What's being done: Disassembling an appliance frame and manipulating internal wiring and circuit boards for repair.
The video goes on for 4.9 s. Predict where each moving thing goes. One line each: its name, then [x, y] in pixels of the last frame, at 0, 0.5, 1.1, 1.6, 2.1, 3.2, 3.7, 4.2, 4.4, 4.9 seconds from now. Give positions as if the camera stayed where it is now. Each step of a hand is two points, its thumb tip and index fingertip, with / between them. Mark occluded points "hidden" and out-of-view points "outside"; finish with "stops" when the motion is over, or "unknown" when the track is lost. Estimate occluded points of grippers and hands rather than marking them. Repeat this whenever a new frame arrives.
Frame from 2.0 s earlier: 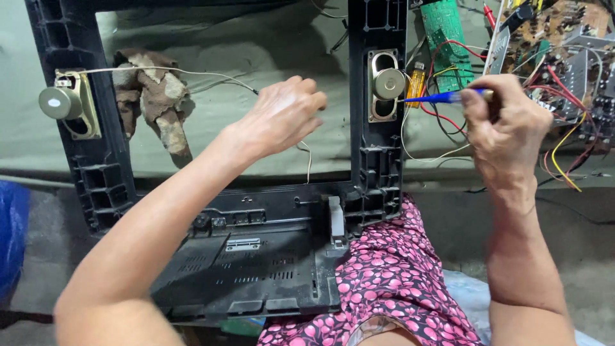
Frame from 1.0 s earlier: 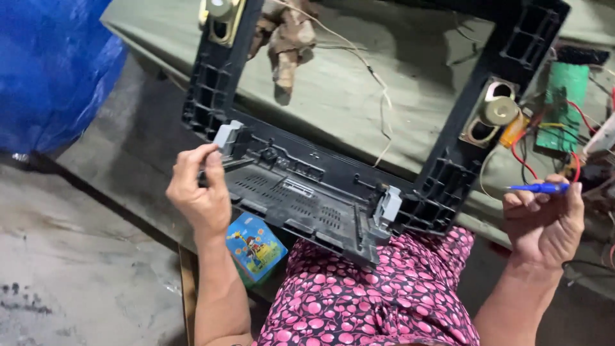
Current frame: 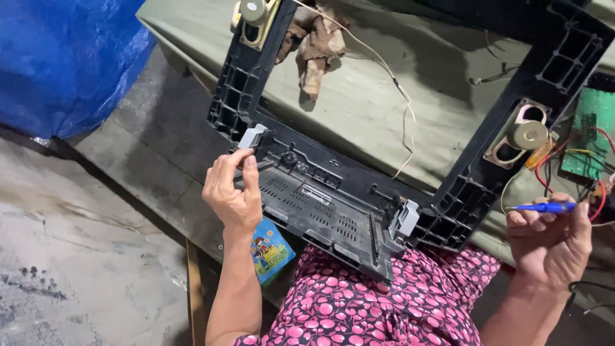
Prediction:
blue screwdriver: [546, 207] [549, 225] [572, 215] [518, 224] [542, 229] outside hidden hidden hidden outside
white speaker wire: [395, 82] [395, 82] [395, 82] [397, 78] [397, 73] outside [239, 20] [189, 77] [182, 70] [216, 102]
white speaker wire: [503, 207] [503, 207] [503, 207] [503, 207] [539, 212] outside [602, 188] [542, 196] stops
left hand: [251, 159]/[252, 152] [248, 159]/[250, 151] [272, 150]/[275, 133] [401, 111]/[416, 104] [424, 100]/[417, 106] outside outside [123, 35]/[128, 47] [107, 45]/[122, 36] [158, 77]/[165, 68]
right hand: [587, 203]/[564, 200] [611, 206]/[576, 207] [557, 200]/[566, 192] [515, 218]/[530, 205] [536, 219]/[540, 215] outside unknown

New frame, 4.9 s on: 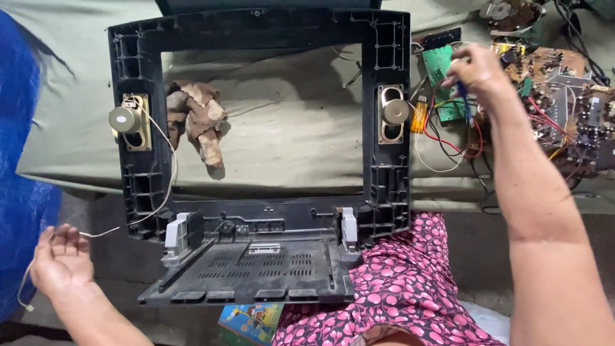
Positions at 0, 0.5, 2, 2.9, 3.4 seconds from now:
black plastic TV frame: [269, 208] [269, 208] [288, 210] [287, 206] [283, 207]
blue screwdriver: [464, 98] [427, 125] [427, 125] [427, 125] hidden
white speaker wire: [123, 227] [119, 233] [135, 197] stops
left hand: [46, 241]/[50, 229] [49, 260]/[52, 252] [152, 256]/[162, 244] [135, 253]/[150, 231] [137, 252]/[142, 233]
right hand: [453, 69]/[453, 56] [443, 81]/[446, 65] [422, 82]/[418, 77] [407, 59]/[403, 67] [400, 55]/[396, 64]

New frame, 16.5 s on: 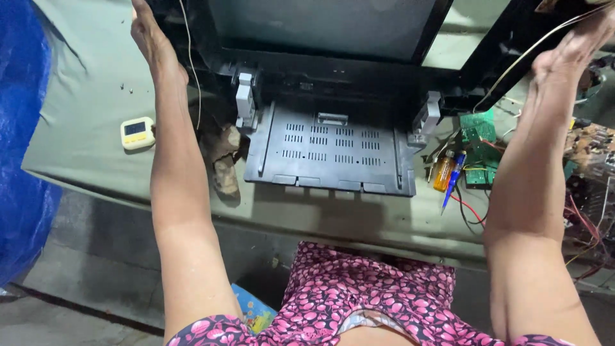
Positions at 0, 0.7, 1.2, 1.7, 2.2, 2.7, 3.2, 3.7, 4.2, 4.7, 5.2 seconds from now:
black plastic TV frame: [322, 79] [332, 75] stops
large brown circuit board: [591, 168] [591, 168] [591, 168] [591, 168] [591, 168] [591, 168] [591, 168] [591, 168] [591, 168] [591, 168] [602, 185]
white speaker wire: [533, 46] [533, 46] [533, 46] [533, 46] [566, 142] [596, 158] [460, 120] [465, 178] [427, 138] stops
left hand: [142, 15]/[141, 6] [144, 28]/[177, 38] [150, 49]/[143, 29] [283, 155]/[274, 138] [370, 192]/[372, 185] [480, 190]/[501, 157] [491, 161]/[495, 164] [430, 190]/[436, 170] outside [548, 190]/[556, 169] [533, 151]/[525, 144]

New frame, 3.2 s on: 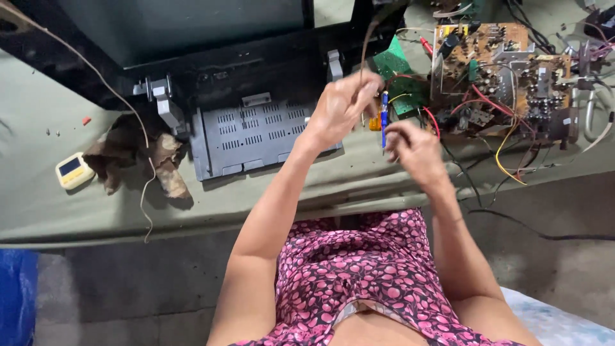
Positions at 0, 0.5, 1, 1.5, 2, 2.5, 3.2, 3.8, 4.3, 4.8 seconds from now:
large brown circuit board: [502, 82] [502, 82] [502, 82] [502, 82] [499, 79] [511, 79] [520, 76] [519, 128] [365, 123] [251, 140]
white speaker wire: [364, 62] [395, 116] [356, 92] [356, 92] [356, 92] [356, 92] [356, 92] [356, 92] hidden hidden
left hand: [373, 87]/[381, 89] [340, 134]/[337, 114] [423, 294]/[447, 285] [443, 98]/[446, 77] [436, 70]/[430, 65] [430, 73]/[429, 67] [438, 71]/[432, 66] [453, 128]/[435, 102] [294, 163]/[282, 141] [201, 167]/[194, 158]
right hand: [393, 138]/[387, 130] [559, 306]/[537, 307] [594, 92]/[587, 86] [599, 102]/[602, 108] [576, 98]/[570, 104] [587, 98]/[580, 96] [612, 101]/[607, 93] [596, 250]/[589, 251] [452, 109]/[452, 95] [316, 122]/[314, 113]

